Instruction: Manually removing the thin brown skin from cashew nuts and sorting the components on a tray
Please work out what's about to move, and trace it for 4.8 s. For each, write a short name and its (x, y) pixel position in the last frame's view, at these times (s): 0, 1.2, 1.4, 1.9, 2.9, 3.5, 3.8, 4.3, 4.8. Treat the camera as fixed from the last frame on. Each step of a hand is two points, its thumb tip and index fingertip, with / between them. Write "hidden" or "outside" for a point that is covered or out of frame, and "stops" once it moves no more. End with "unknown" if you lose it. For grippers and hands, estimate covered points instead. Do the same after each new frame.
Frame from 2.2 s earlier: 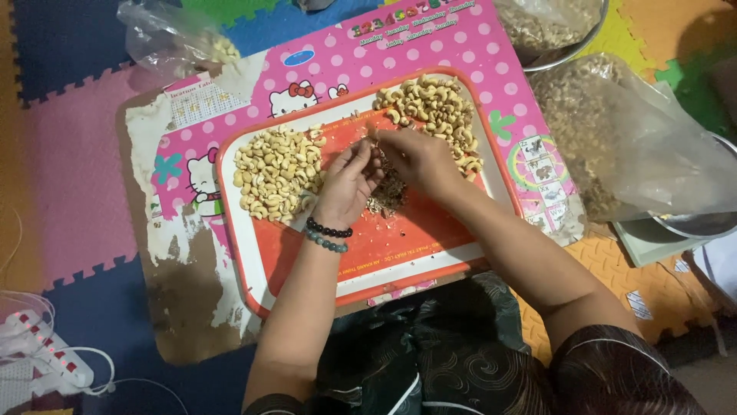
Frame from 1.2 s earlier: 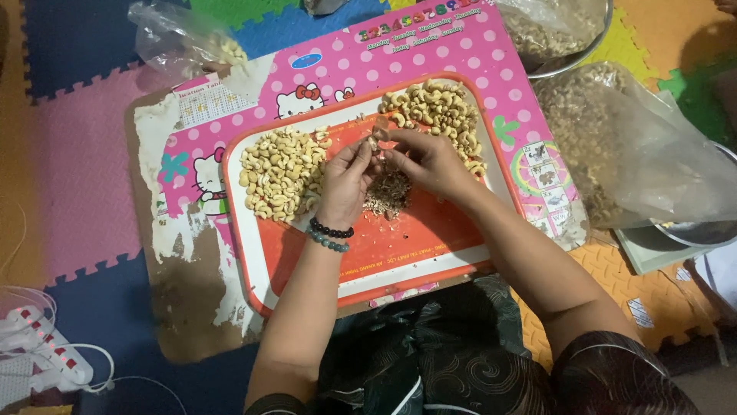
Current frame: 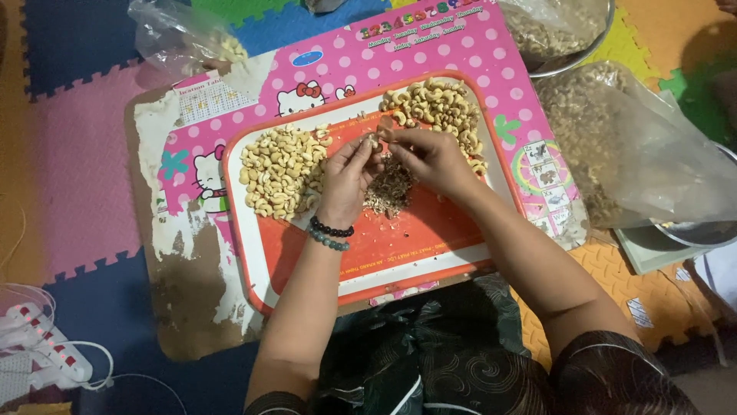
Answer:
small peeling knife: hidden hidden hidden (403, 137) (392, 142) (406, 137) (450, 110) (410, 131) (398, 136)
cashew nut: (374, 138) (379, 142) (379, 140) (377, 139) (376, 139) (375, 138) (343, 130) hidden hidden
left hand: (367, 142)/(373, 137) (375, 146)/(374, 140) (374, 144)/(372, 140) (372, 145)/(372, 138) (373, 145)/(371, 143) (369, 142)/(374, 144) (343, 139)/(342, 136) (377, 152)/(381, 130) (375, 151)/(370, 135)
right hand: (394, 148)/(385, 137) (391, 145)/(387, 139) (392, 147)/(387, 137) (396, 138)/(389, 130) (388, 151)/(387, 136) (395, 137)/(390, 126) (439, 108)/(439, 78) (397, 138)/(397, 104) (382, 150)/(386, 105)

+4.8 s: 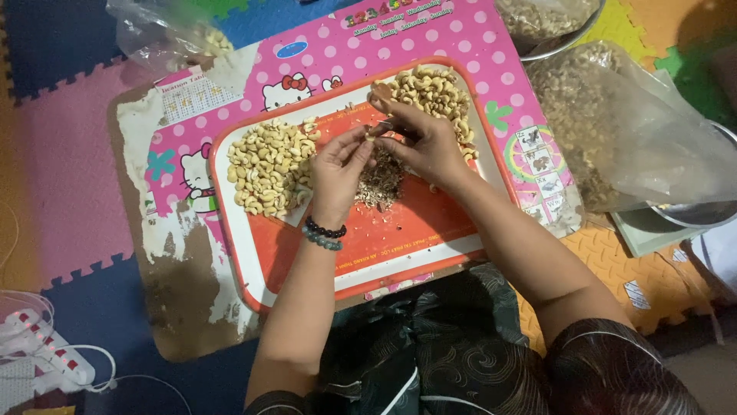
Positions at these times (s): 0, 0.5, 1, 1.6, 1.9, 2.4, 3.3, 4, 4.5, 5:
right hand: (373, 142)/(376, 96) (372, 143)/(367, 123) (382, 136)/(377, 125) (377, 148)/(372, 127) (381, 146)/(373, 133) (385, 140)/(372, 128) (375, 149)/(370, 129) (379, 137)/(372, 125) (380, 146)/(372, 133) (376, 143)/(371, 126)

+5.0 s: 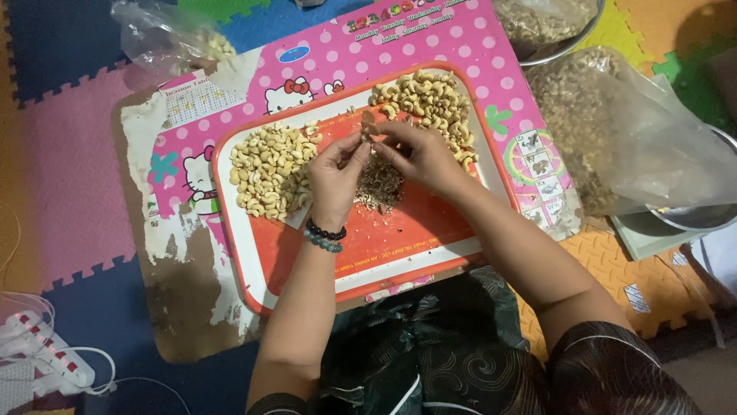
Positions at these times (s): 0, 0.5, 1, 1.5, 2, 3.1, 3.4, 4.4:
small peeling knife: (382, 138) (382, 136) (383, 136) (383, 137) (438, 100) (383, 136) (382, 138) (424, 131)
cashew nut: (365, 137) (365, 135) (365, 137) (368, 138) (309, 130) hidden hidden hidden
left hand: (367, 144)/(360, 132) (364, 142)/(365, 135) (370, 144)/(362, 136) (370, 144)/(363, 137) (313, 142)/(299, 123) (367, 150)/(367, 140) stops
right hand: (375, 145)/(371, 128) (377, 143)/(372, 123) (385, 140)/(374, 128) (383, 145)/(373, 131) (427, 105)/(425, 72) (370, 150)/(370, 115) (373, 144)/(375, 118) (393, 124)/(401, 90)

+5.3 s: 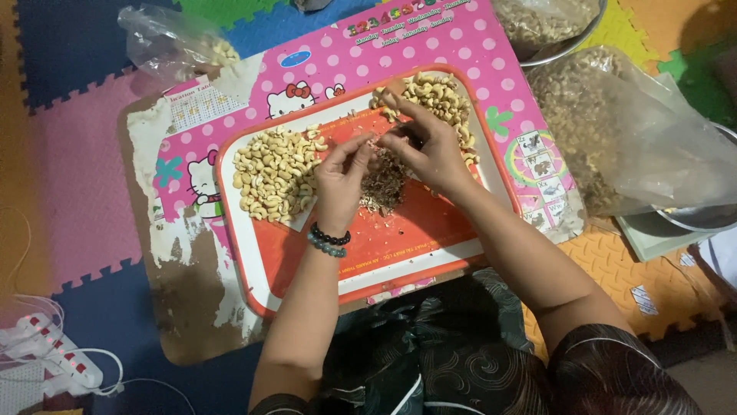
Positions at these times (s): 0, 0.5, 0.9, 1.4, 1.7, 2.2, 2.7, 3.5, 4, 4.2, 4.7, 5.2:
small peeling knife: (403, 133) (379, 143) hidden hidden hidden (380, 141) hidden hidden (382, 143) stops
right hand: (381, 140)/(387, 99) (375, 153)/(370, 133) (372, 151)/(369, 146) (371, 152)/(372, 150) (377, 147)/(380, 144) (380, 150)/(375, 132) (374, 155)/(370, 144) (390, 137)/(385, 140) (375, 152)/(370, 132) (374, 151)/(369, 138) (374, 153)/(370, 143) (379, 147)/(375, 131)

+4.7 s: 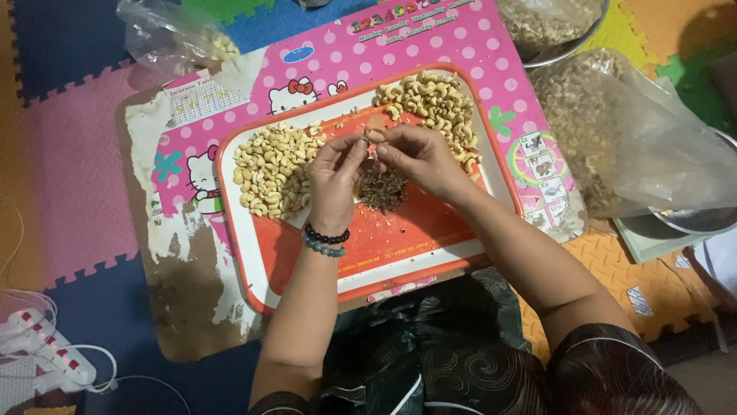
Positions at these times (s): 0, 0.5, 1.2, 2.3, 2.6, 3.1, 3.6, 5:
small peeling knife: (384, 140) (385, 138) hidden hidden (439, 115) (401, 140) (408, 128) (386, 143)
left hand: (364, 139)/(363, 134) (362, 138)/(362, 134) (370, 142)/(368, 138) (344, 141)/(351, 134) (349, 143)/(346, 130) (366, 158)/(366, 150) (378, 149)/(374, 130) (364, 145)/(361, 134)
right hand: (375, 151)/(371, 140) (380, 144)/(376, 128) (383, 140)/(380, 141) (400, 125)/(391, 117) (423, 117)/(430, 70) (396, 149)/(378, 115) (381, 142)/(389, 93) (379, 150)/(373, 137)

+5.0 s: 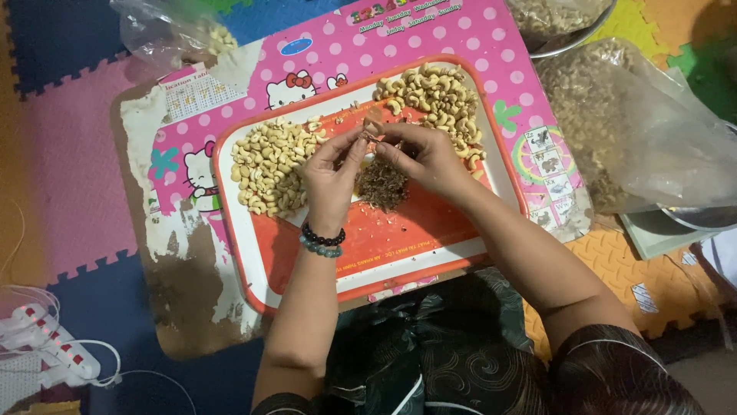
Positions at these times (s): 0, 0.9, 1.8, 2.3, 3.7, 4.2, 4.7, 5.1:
small peeling knife: (386, 141) hidden hidden hidden (431, 126) (416, 124) (394, 132) (386, 137)
left hand: (363, 143)/(360, 131) (369, 143)/(363, 134) (363, 139)/(358, 138) (365, 144)/(362, 140) (355, 151)/(352, 139) (389, 158)/(383, 131) (364, 147)/(365, 128) (369, 146)/(366, 129)
right hand: (378, 148)/(372, 134) (377, 148)/(373, 141) (374, 148)/(371, 135) (377, 148)/(375, 138) (417, 137)/(420, 102) (388, 139)/(397, 94) (390, 137)/(380, 124) (380, 149)/(375, 129)

